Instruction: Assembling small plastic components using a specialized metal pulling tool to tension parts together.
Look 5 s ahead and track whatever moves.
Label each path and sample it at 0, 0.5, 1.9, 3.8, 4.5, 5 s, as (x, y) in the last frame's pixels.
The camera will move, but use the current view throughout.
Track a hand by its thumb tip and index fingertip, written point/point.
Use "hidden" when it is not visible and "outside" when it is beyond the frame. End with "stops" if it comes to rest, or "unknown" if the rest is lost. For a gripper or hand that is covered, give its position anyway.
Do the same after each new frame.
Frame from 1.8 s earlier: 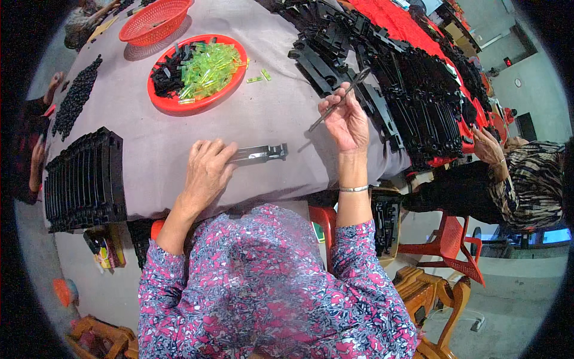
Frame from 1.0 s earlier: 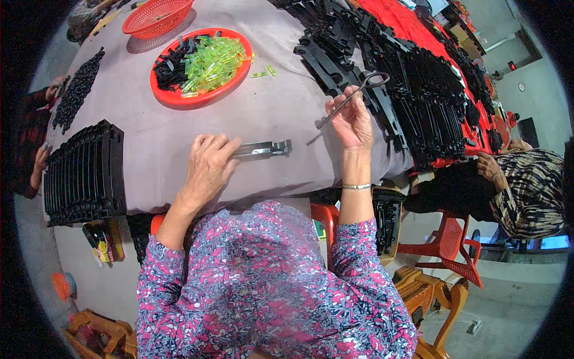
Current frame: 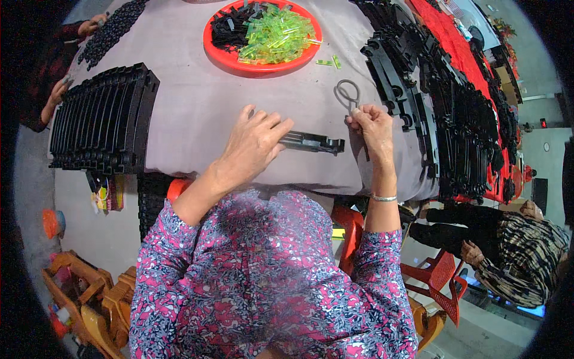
long black plastic housing: (296, 140) (295, 140) (290, 140) (284, 142) (289, 143) (289, 143)
small green level vial: (336, 62) (336, 61) (290, 137) (287, 141) stops
left hand: (279, 145)/(290, 125) (269, 145)/(273, 124) (277, 156)/(283, 124) (269, 151)/(278, 117) (237, 98)/(241, 98) (231, 92)/(235, 120)
right hand: (356, 109)/(355, 111) (343, 62)/(346, 61) (307, 138)/(303, 130) (295, 153)/(297, 146) (358, 123)/(357, 123) (340, 93)/(340, 92)

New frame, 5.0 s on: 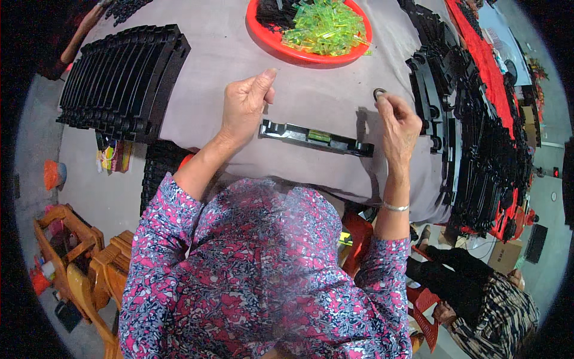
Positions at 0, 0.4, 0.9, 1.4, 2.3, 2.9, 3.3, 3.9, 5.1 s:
small black plastic strip: hidden hidden hidden hidden (332, 148) (401, 137) (348, 140) (324, 143) (324, 138)
left hand: (272, 72)/(269, 103) (285, 82)/(272, 102) (295, 87)/(285, 96) (286, 86)/(283, 83) (319, 151)/(323, 140) (290, 145)/(297, 121) (298, 145)/(304, 128) (301, 154)/(309, 126) (306, 159)/(325, 147)
right hand: (382, 100)/(381, 99) (334, 39)/(335, 36) (294, 22)/(296, 17) (318, 25)/(320, 23) (346, 151)/(345, 150) (415, 143)/(408, 146) (364, 147)/(359, 156) (341, 141)/(338, 152) (340, 139)/(343, 148)

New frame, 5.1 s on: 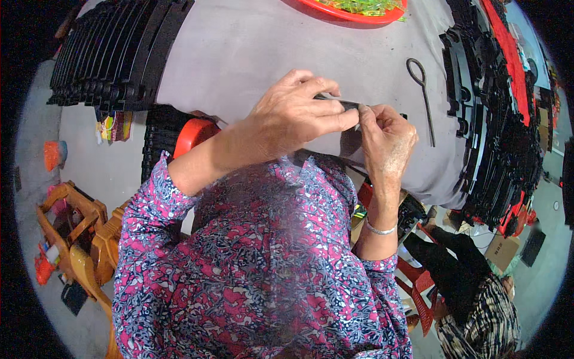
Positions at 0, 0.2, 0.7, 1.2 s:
right hand: (366, 108)/(368, 118) (367, 108)/(367, 117) (364, 119)/(367, 116) (354, 126)/(362, 113)

